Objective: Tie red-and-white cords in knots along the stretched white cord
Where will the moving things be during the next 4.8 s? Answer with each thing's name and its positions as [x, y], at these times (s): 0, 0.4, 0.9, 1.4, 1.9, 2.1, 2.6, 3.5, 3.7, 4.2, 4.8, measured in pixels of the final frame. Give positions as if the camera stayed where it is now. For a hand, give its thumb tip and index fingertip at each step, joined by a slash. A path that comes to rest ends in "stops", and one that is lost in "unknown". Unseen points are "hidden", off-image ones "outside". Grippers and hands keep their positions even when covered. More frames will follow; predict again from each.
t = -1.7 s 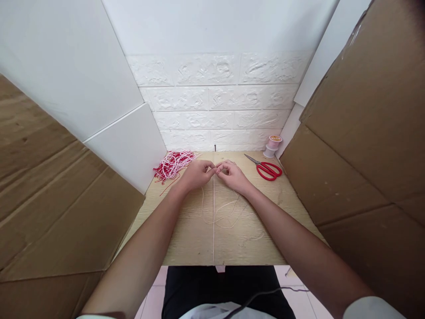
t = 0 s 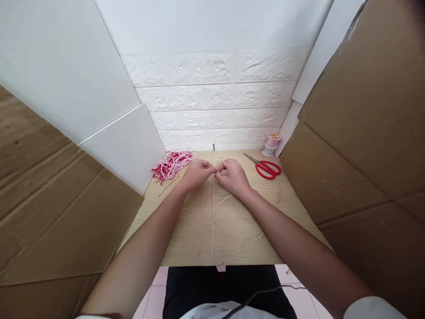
thin pale pink cord: [215, 172] [216, 171] [217, 171] [218, 171] [219, 166] [221, 163] [221, 161] [214, 165] [214, 166] [212, 170] [212, 174]
left hand: [215, 171]/[215, 175] [213, 170]/[214, 174] [213, 169]/[213, 173] [212, 169]/[212, 173] [209, 168]/[208, 173] [208, 169]/[207, 173] [204, 167]/[204, 172] [203, 167]/[201, 171] [204, 166]/[200, 171] [206, 166]/[204, 170] [212, 173]/[212, 176]
right hand: [218, 172]/[220, 174] [219, 171]/[223, 173] [226, 168]/[227, 173] [234, 165]/[232, 167] [248, 150]/[243, 147] [264, 143]/[258, 135] [272, 141]/[275, 134] [259, 146]/[262, 131] [247, 157]/[246, 149] [216, 175]/[213, 175] [212, 173]/[210, 174]

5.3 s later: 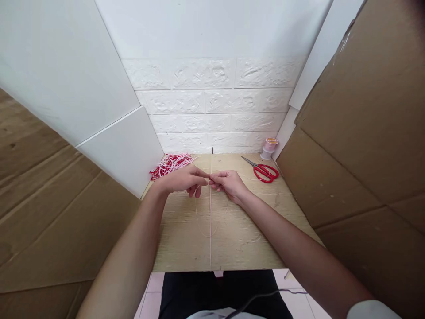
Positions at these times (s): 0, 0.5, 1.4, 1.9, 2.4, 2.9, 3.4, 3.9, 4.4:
thin pale pink cord: [209, 180] [210, 177] [212, 179] [211, 180] [211, 180] [211, 181] [211, 181] [211, 178] [203, 173]
left hand: [207, 184]/[212, 189] [208, 171]/[204, 176] [216, 178]/[209, 183] [212, 180]/[208, 185] [211, 177]/[208, 181] [212, 179]/[207, 184] [214, 180]/[208, 184] [213, 176]/[204, 180] [161, 131]/[164, 137]
right hand: [208, 176]/[209, 180] [214, 180]/[215, 185] [214, 183]/[214, 187] [214, 182]/[214, 187] [214, 183]/[215, 189] [213, 183]/[214, 188] [213, 182]/[212, 186] [214, 183]/[216, 189] [215, 183]/[217, 187]

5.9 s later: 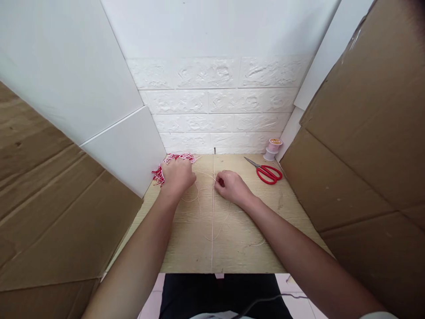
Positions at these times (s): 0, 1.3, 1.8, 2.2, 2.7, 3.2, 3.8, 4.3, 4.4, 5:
left hand: [190, 172]/[189, 170] [205, 177]/[217, 172] [197, 164]/[200, 155] [211, 179]/[216, 177] [211, 179]/[215, 179] [204, 178]/[211, 177] [204, 182]/[207, 183] [202, 182]/[205, 184] [202, 182]/[204, 184] [199, 178]/[200, 179]
right hand: [217, 183]/[220, 186] [218, 183]/[219, 187] [217, 183]/[219, 186] [217, 183]/[218, 186] [217, 182]/[217, 185] [218, 183]/[218, 184] [220, 181]/[220, 180] [225, 176]/[220, 175] stops

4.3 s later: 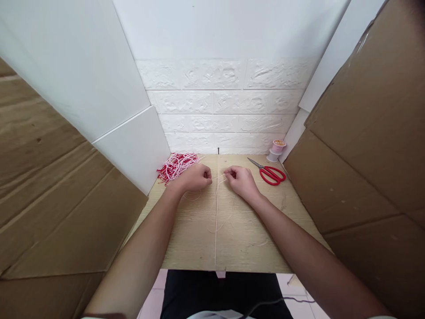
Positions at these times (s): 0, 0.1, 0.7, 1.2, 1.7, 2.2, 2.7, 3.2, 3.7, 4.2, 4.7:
thin pale pink cord: [218, 179] [218, 179] [217, 178] [217, 177] [216, 178] [213, 181] [211, 184] [213, 182] [214, 181] stops
left hand: [206, 181]/[209, 183] [206, 181]/[208, 183] [203, 177]/[203, 178] [203, 177]/[202, 178] [211, 181]/[206, 186] [219, 177]/[209, 187] [214, 184]/[210, 186] [215, 177]/[210, 182] stops
right hand: [228, 176]/[224, 175] [229, 175]/[225, 175] [230, 177]/[227, 177] [231, 177]/[227, 178] [225, 181]/[224, 177] [218, 184]/[219, 183] [217, 193]/[213, 192] [221, 177]/[217, 172] [220, 174]/[211, 175] [223, 170]/[215, 163] [222, 168]/[213, 169]

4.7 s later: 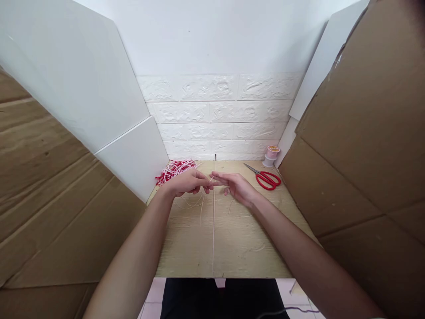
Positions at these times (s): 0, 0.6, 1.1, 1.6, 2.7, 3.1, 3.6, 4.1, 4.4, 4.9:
thin pale pink cord: [212, 186] [214, 184] [214, 182] [218, 171] [218, 182] [215, 182] [223, 173] [225, 180] [223, 177] [225, 180]
left hand: [215, 184]/[210, 192] [213, 182]/[214, 188] [215, 179]/[215, 186] [212, 176]/[213, 184] [215, 178]/[216, 185] [216, 178]/[217, 185] [216, 179]/[217, 186] [218, 182]/[218, 190] [218, 174]/[220, 180] [227, 181]/[227, 188]
right hand: [219, 175]/[210, 175] [218, 173]/[212, 174] [216, 180]/[213, 174] [238, 164]/[236, 170] [246, 164]/[246, 165] [218, 183]/[214, 172] [242, 163]/[239, 169] [247, 168]/[245, 166] [235, 165]/[231, 170] [223, 172]/[221, 178]

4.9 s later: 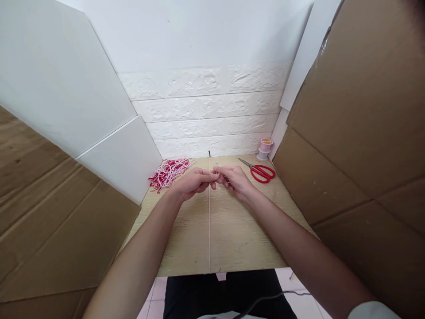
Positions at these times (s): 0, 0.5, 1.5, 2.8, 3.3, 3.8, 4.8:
thin pale pink cord: [218, 176] [220, 176] [217, 183] [213, 171] [209, 171] [210, 169] [207, 179]
left hand: [220, 177]/[221, 184] [220, 180]/[222, 187] [213, 187]/[216, 195] [217, 165]/[221, 167] [209, 162]/[212, 162] [206, 162]/[212, 159] [210, 165]/[213, 164]
right hand: [215, 168]/[214, 175] [226, 164]/[226, 168] [222, 163]/[223, 178] [216, 167]/[216, 169] [213, 177]/[212, 179] [212, 170]/[215, 174] [208, 182]/[209, 178]

